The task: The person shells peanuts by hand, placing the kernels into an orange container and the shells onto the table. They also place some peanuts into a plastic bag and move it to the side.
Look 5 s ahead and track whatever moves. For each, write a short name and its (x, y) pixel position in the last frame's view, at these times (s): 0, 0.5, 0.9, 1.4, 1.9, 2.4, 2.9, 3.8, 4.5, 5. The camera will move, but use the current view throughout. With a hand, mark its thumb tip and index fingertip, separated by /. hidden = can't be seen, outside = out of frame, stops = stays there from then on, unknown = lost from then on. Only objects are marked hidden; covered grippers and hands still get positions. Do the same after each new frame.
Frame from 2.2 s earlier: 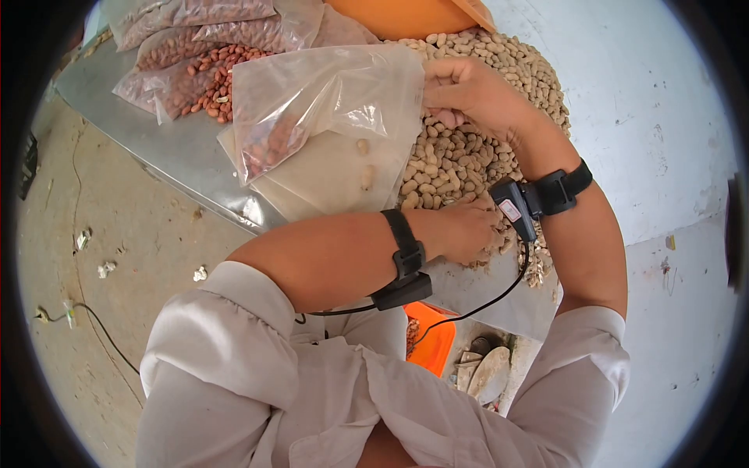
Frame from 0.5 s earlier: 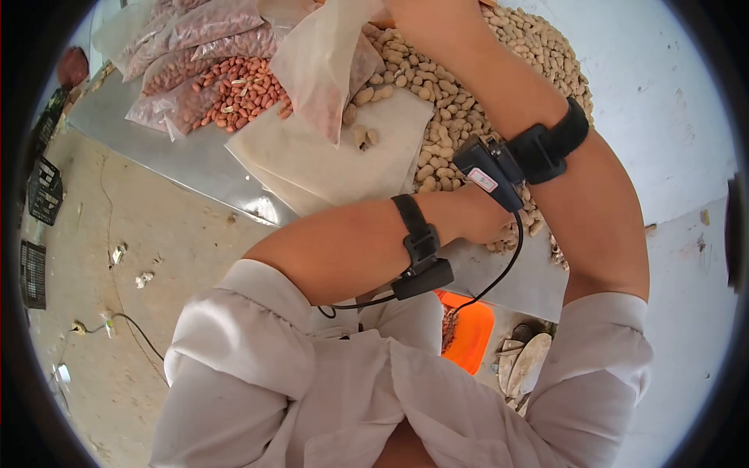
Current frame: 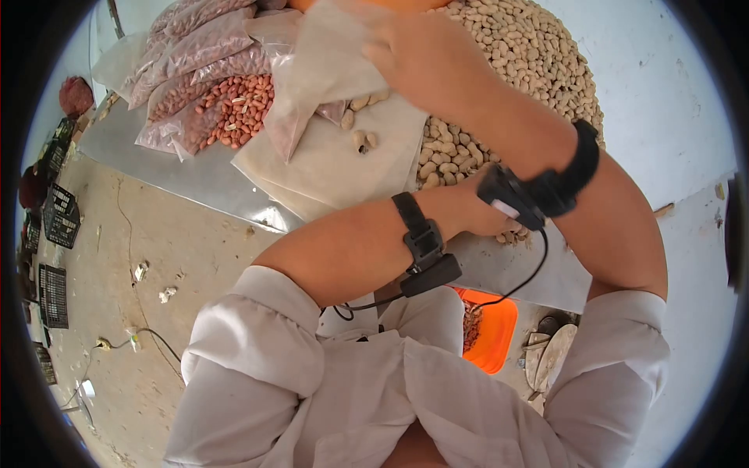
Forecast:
clear plastic bag with a few kernels: (318, 73) (362, 125) (356, 123) (350, 119) (357, 127) (374, 125) stops
left hand: (510, 223)/(520, 210) (522, 232)/(536, 210) (513, 225)/(522, 209) (507, 235)/(515, 213) (514, 234)/(525, 215) (518, 162)/(531, 154) (512, 174)/(519, 166) (520, 169)/(519, 149) (526, 166)/(524, 163) (524, 168)/(518, 171)
right hand: (372, 50)/(377, 43) (459, 182)/(464, 163) (465, 154)/(446, 139) (432, 162)/(427, 156) (436, 173)/(434, 179) (571, 147)/(564, 140) (532, 176)/(526, 161) (544, 168)/(539, 158) (537, 175)/(532, 148) (528, 173)/(517, 152)

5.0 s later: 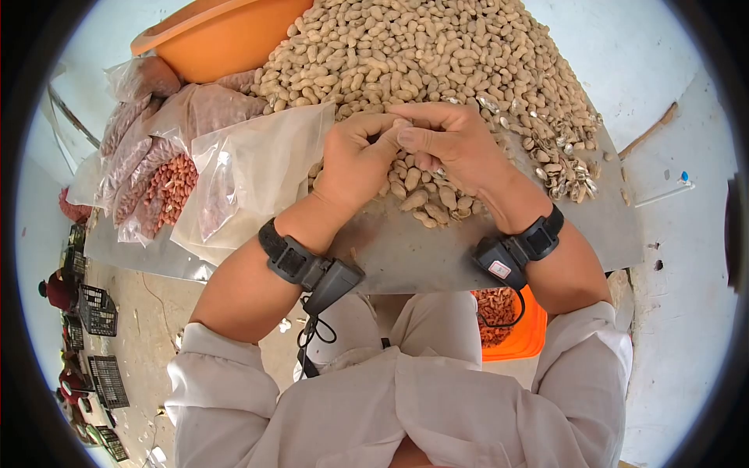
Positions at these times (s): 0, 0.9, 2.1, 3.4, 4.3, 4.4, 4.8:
left hand: (404, 129)/(406, 135) (402, 116)/(413, 128) (386, 116)/(401, 119) (380, 110)/(394, 101) (405, 126)/(409, 115) (406, 124)/(409, 113) (406, 129)/(412, 126)
right hand: (402, 133)/(391, 114) (406, 130)/(394, 118) (412, 124)/(402, 111) (438, 156)/(423, 148) (423, 118)/(414, 111) (426, 118)/(416, 112) (425, 129)/(417, 118)

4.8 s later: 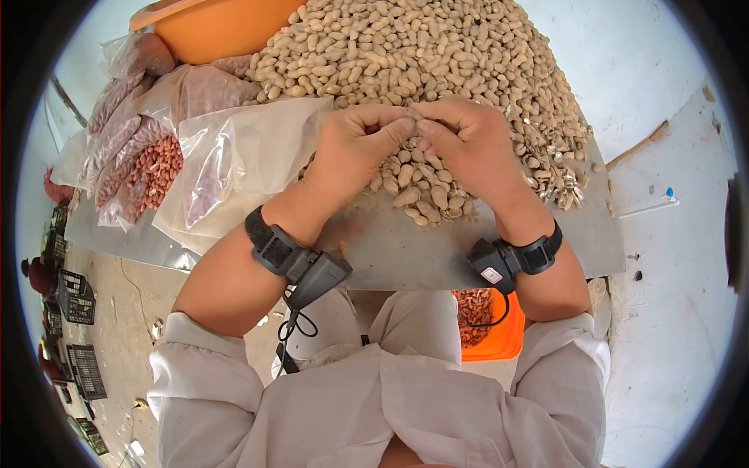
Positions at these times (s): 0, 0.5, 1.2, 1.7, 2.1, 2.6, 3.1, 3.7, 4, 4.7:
peanut pod: (413, 116) (406, 124) (405, 117) (407, 107) (398, 116) (398, 122) (399, 124) (459, 113) hidden hidden
left hand: (407, 124)/(412, 123) (403, 136)/(396, 141) (399, 127)/(398, 133) (397, 107)/(407, 115) (390, 114)/(401, 117) (392, 113)/(404, 115) (393, 113)/(407, 113) (393, 113)/(424, 104) (385, 104)/(411, 97) (366, 94)/(391, 91)
right hand: (425, 127)/(418, 115) (423, 135)/(412, 130) (416, 118)/(407, 121) (421, 109)/(410, 104) (411, 123)/(405, 109) (411, 123)/(404, 112) (411, 123)/(401, 113) (473, 118)/(464, 105) (575, 164)/(571, 155) (499, 162)/(492, 150)

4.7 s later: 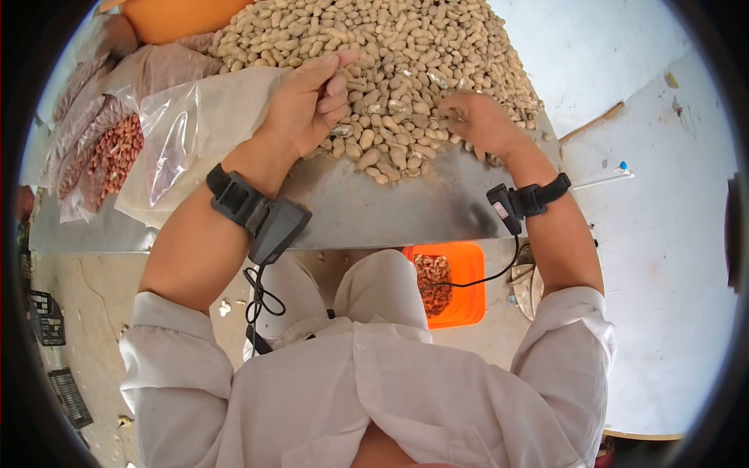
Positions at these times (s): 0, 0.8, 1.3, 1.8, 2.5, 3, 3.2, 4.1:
peanut pod: hidden hidden hidden hidden hidden (368, 83) (368, 62) (364, 82)
left hand: (332, 60)/(356, 58) (334, 59)/(356, 60) (334, 59)/(355, 59) (333, 60)/(353, 59) (326, 58)/(347, 57) (326, 58)/(345, 56) (337, 62)/(346, 56) (363, 75)/(367, 80)
right hand: (454, 125)/(447, 115) (487, 131)/(483, 117) (458, 129)/(442, 105) (393, 83)/(388, 55) (410, 145)/(382, 136) (374, 88)/(372, 73) (371, 75)/(367, 65) (373, 92)/(356, 73)

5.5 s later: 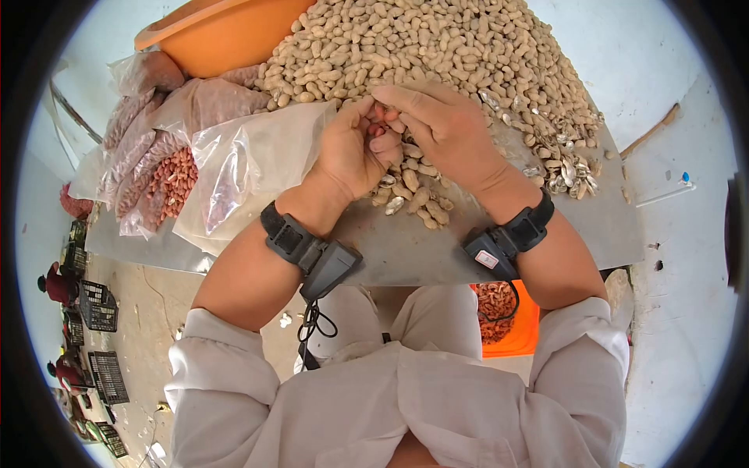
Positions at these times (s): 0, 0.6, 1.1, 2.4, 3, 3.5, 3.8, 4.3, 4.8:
peanut pod: (392, 113) (466, 77) hidden hidden hidden hidden hidden hidden hidden
peanut pod: hidden hidden hidden (403, 106) (398, 109) (400, 103) (402, 100) (378, 118) hidden
left hand: (369, 98)/(387, 113) (378, 95)/(399, 92) (369, 92)/(387, 92) (392, 104)/(404, 103) (396, 109)/(404, 109) (389, 103)/(400, 97) (383, 98)/(399, 94) (367, 100)/(379, 107) (368, 98)/(386, 98)
right hand: (406, 116)/(386, 96) (475, 78)/(464, 70) (484, 87)/(479, 80) (413, 114)/(409, 94) (406, 117)/(406, 118) (412, 103)/(402, 109) (416, 93)/(401, 95) (391, 127)/(388, 112) (515, 56)/(521, 52)

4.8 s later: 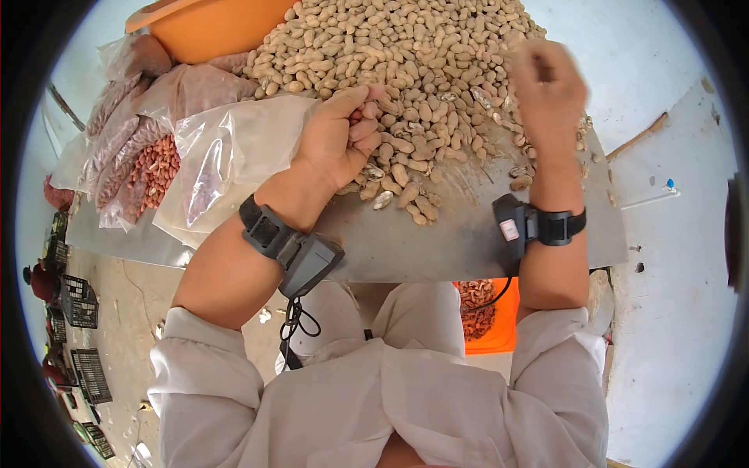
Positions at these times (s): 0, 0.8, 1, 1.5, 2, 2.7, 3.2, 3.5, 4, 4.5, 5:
peanut pod: hidden hidden (447, 101) (409, 97) (408, 102) (402, 95) (415, 86) (406, 91) (396, 93) stops
handful of red peanut kernels: (356, 116) (354, 117) (358, 116) (372, 115) (382, 122) (374, 115) (374, 113) (360, 107) (358, 106) hidden hidden
left hand: (362, 89)/(380, 90) (365, 92)/(381, 88) (370, 92)/(382, 88) (408, 115)/(409, 105) (408, 124)/(404, 117) (399, 112)/(400, 109) (407, 106)/(411, 97) (388, 94)/(396, 86) (388, 101)/(393, 95) (388, 105)/(396, 105) (391, 103)/(395, 102)
right hand: (515, 55)/(521, 53) (452, 119)/(450, 110) (447, 113)/(446, 101) (414, 103)/(409, 92) (407, 111)/(413, 109) (405, 103)/(401, 99) (419, 89)/(410, 79) (423, 88)/(407, 76) (405, 102)/(398, 94) (402, 111)/(415, 112) (405, 100)/(411, 114)

